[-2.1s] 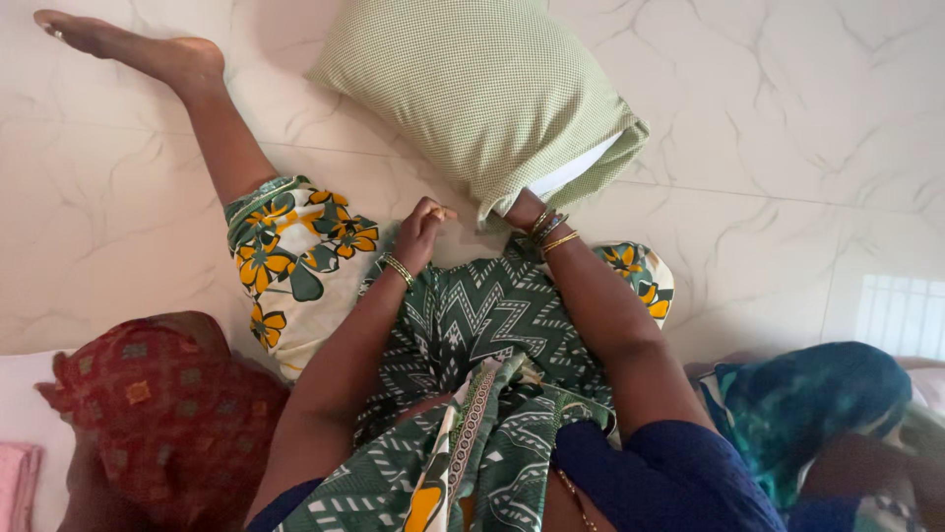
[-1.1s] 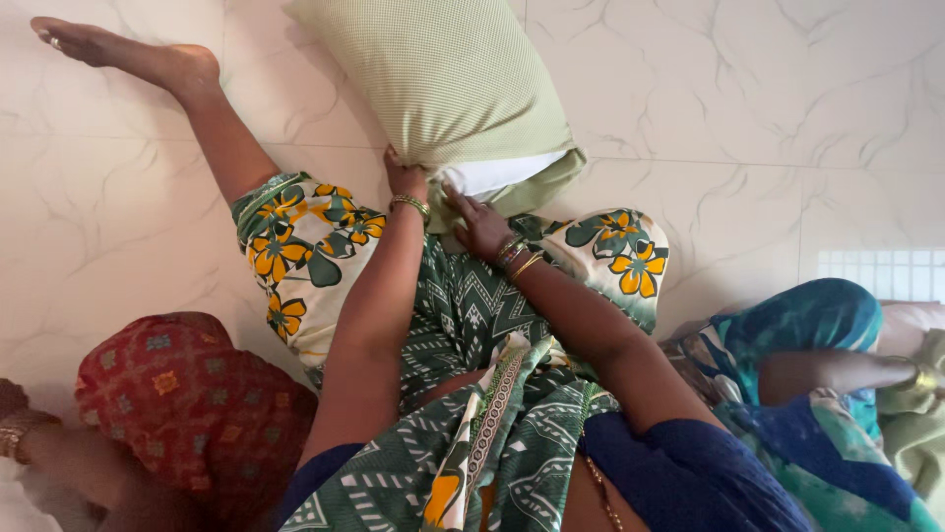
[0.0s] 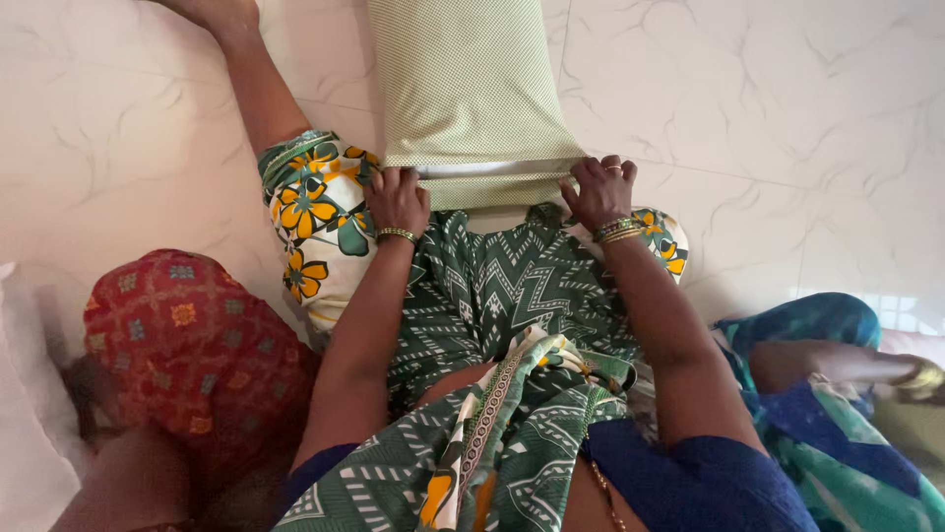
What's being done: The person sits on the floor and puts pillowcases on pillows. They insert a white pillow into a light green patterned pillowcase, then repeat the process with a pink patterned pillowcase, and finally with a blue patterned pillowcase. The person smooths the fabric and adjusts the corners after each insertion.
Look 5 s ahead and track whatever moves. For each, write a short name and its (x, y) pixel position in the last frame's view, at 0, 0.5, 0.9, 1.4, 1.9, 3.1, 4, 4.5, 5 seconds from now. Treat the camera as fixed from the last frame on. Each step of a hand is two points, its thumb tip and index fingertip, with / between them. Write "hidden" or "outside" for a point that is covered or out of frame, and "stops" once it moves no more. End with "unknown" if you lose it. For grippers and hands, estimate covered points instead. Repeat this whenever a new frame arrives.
pillow in light green checked pillowcase: (467, 81) (495, 79) (502, 84) (515, 84) (506, 80) (501, 78) (495, 72) (471, 57) (444, 48)
left hand: (419, 189)/(413, 177) (443, 187)/(439, 177) (441, 190)/(440, 174) (437, 188)/(436, 187) (444, 196)/(442, 192) (452, 200)/(438, 195) (447, 204)/(450, 191) (460, 209)/(462, 201) (383, 168)/(380, 152)
right hand: (565, 185)/(575, 174) (582, 171)/(582, 160) (582, 168)/(588, 155) (583, 169)/(587, 164) (594, 166)/(597, 160) (581, 161)/(582, 140) (612, 138)/(621, 132) (573, 140)/(599, 99) (450, 167)/(470, 111)

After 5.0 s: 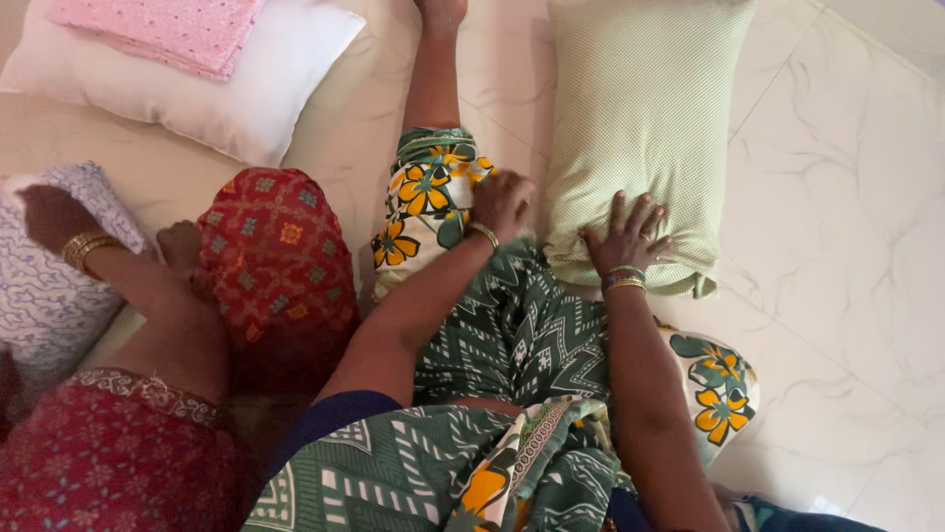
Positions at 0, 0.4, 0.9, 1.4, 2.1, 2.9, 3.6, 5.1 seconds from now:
pillow in light green checked pillowcase: (641, 136) (635, 137) (639, 126) (649, 129) (755, 183) outside outside outside
white pillow: (185, 86) (185, 86) (169, 69) (211, 96) (270, 137) (652, 143) (764, 216) (863, 186)
pink patterned pillowcase: (160, 30) (160, 30) (160, 30) (202, 38) (269, 85) (639, 102) (695, 217) (614, 231)
left hand: (524, 202)/(528, 189) (371, 99)/(340, 72) (286, 80)/(260, 83) (344, 79)/(332, 100) (372, 144)/(337, 113) (572, 205)/(583, 187) (574, 273)/(585, 256) (520, 199)/(512, 177)
right hand: (579, 229)/(621, 192) (573, 225)/(619, 192) (573, 228)/(617, 193) (575, 221)/(619, 188) (682, 248)/(717, 226) (802, 368)/(835, 378) (755, 301)/(800, 299) (705, 284)/(711, 279)

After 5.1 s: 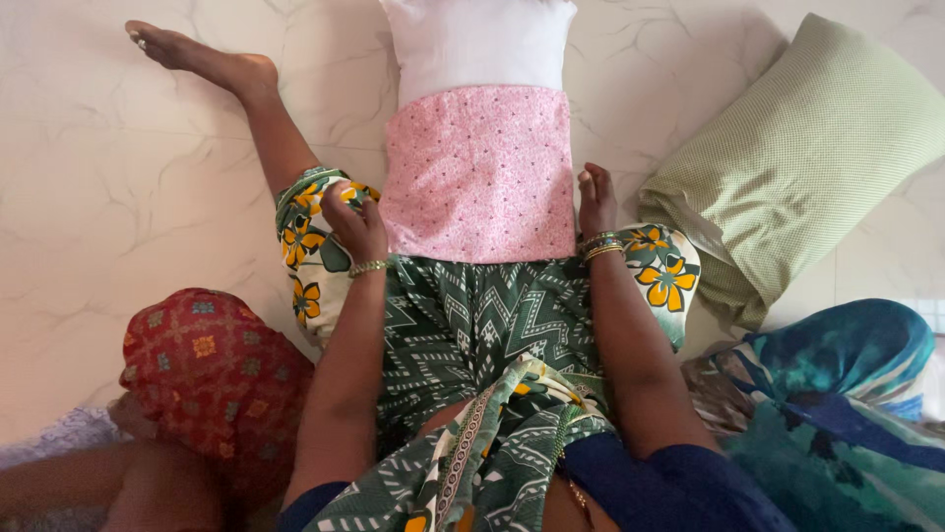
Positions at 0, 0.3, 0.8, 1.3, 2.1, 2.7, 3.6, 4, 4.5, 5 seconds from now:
pink patterned pillowcase: (478, 174) (474, 172) (446, 169) (467, 156) (485, 158) (484, 153) (476, 158) (479, 156) (470, 154) (485, 176)
left hand: (367, 201)/(345, 186) (375, 157)/(368, 158) (301, 135)/(309, 135) (470, 303)/(467, 295) (435, 214)/(442, 215) (389, 213)/(390, 207) (411, 228)/(416, 237) (417, 231)/(391, 204) (358, 204)/(382, 189) (395, 265)/(427, 247)
right hand: (583, 174)/(588, 166) (570, 184)/(573, 168) (574, 139)/(579, 138) (619, 182)/(626, 164) (573, 198)/(571, 185) (607, 189)/(599, 185) (602, 176)/(582, 167) (577, 196)/(583, 178) (596, 183)/(588, 179) (649, 130)/(657, 125)

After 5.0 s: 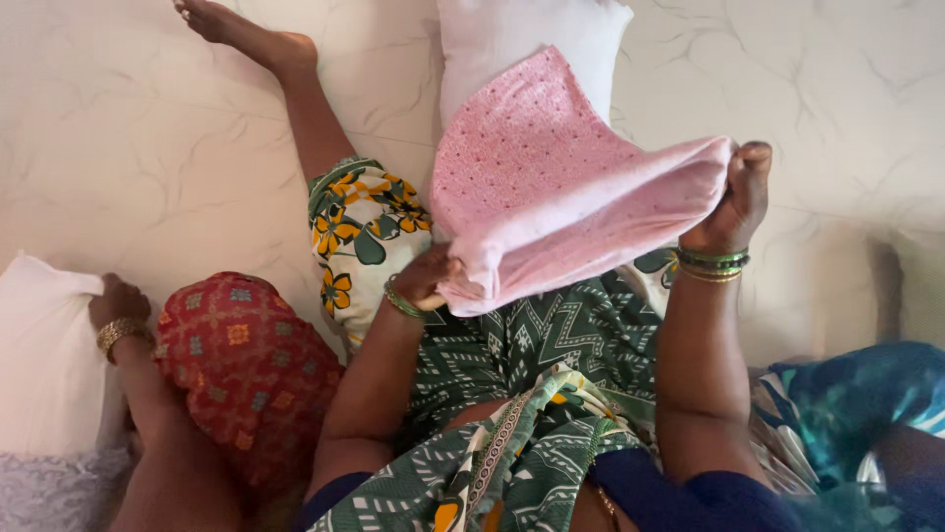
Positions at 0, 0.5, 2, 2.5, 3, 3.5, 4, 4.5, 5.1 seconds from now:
white pillow: (532, 44) (532, 44) (532, 44) (580, 128) (585, 112) (569, 121) (600, 34) (550, 107) (538, 126)
pink patterned pillowcase: (554, 189) (305, 31) (382, 87) (380, 75) (385, 84) (388, 89) (429, 12) (410, 83) (400, 116)
left hand: (452, 269)/(484, 254) (200, 102)/(196, 53) (439, 203)/(421, 176) (444, 201)/(431, 176) (483, 215)/(471, 190) (483, 205)/(455, 183) (510, 170)/(481, 141) (468, 150)/(448, 130) (482, 203)/(480, 197)

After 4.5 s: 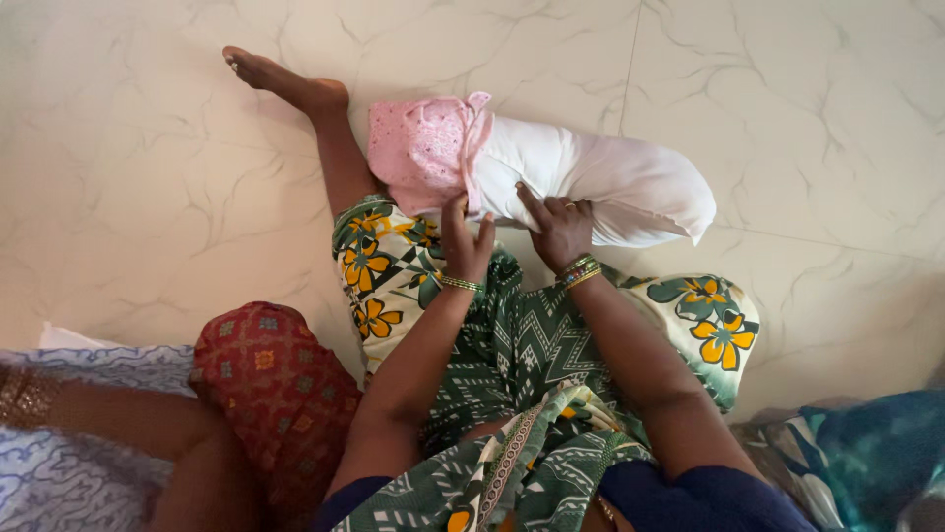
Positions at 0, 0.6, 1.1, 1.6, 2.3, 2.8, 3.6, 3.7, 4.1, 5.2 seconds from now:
white pillow: (569, 177) (558, 191) (529, 208) (542, 216) (526, 209) (530, 230) (539, 238) (548, 260) (540, 265) (623, 182)
pink patterned pillowcase: (428, 151) (418, 180) (394, 160) (414, 188) (553, 76) (494, 95) (519, 111) (528, 128) (547, 140) (500, 72)
left hand: (485, 211)/(466, 192) (501, 259)/(499, 253) (434, 205)/(416, 197) (508, 268)/(507, 264) (389, 170)/(386, 159) (467, 158)/(460, 136) (516, 203)/(514, 186) (537, 255)/(541, 225) (458, 240)/(449, 237) (507, 199)/(496, 170)
right hand: (525, 214)/(519, 182) (515, 242)/(508, 209) (491, 277)/(481, 255) (469, 256)/(461, 235) (614, 147)/(621, 124) (591, 192)/(591, 191) (484, 188)/(486, 150) (488, 169)/(492, 133) (519, 212)/(510, 195) (534, 194)/(526, 136)

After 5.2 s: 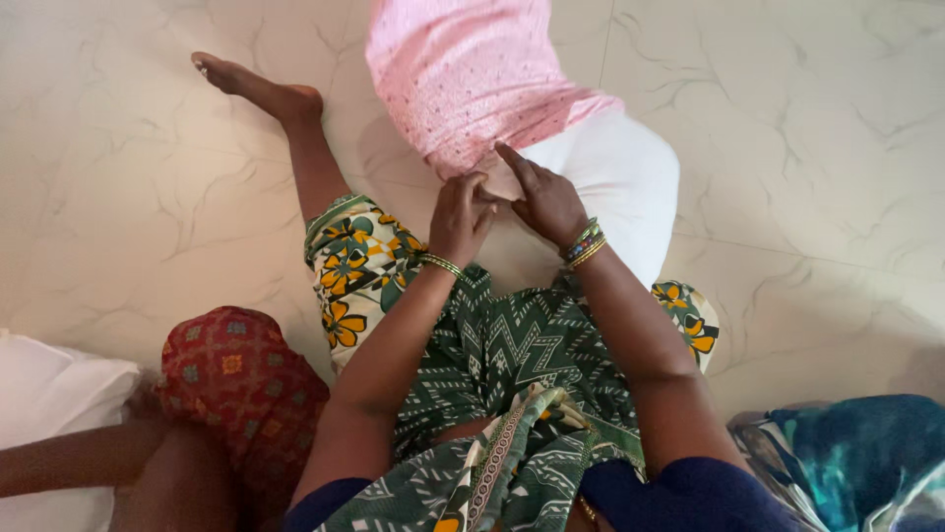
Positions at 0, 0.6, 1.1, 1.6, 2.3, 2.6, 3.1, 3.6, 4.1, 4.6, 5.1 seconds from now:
white pillow: (591, 185) (570, 201) (580, 203) (559, 225) (533, 252) (535, 261) (536, 279) (504, 268) (524, 240) (510, 233) (496, 210)
pink patterned pillowcase: (475, 81) (452, 140) (462, 149) (500, 164) (525, 136) (531, 147) (533, 161) (508, 146) (489, 150) (484, 134) (475, 122)
left hand: (488, 205)/(476, 176) (487, 210)/(473, 200) (509, 235)/(506, 225) (594, 309)/(597, 293) (475, 215)/(459, 192) (452, 228)/(439, 228) (436, 253)/(437, 253) (453, 234)/(445, 237) (454, 282)/(443, 278) (520, 283)/(523, 274) (538, 257)/(547, 220)
right hand: (513, 200)/(502, 142) (519, 270)/(496, 232) (515, 228)/(511, 221) (497, 208)/(493, 193) (562, 217)/(561, 198) (574, 249)/(572, 226) (620, 243)/(617, 223) (507, 295)/(504, 229) (483, 197)/(483, 166) (585, 199)/(574, 186) (563, 200)/(554, 199)

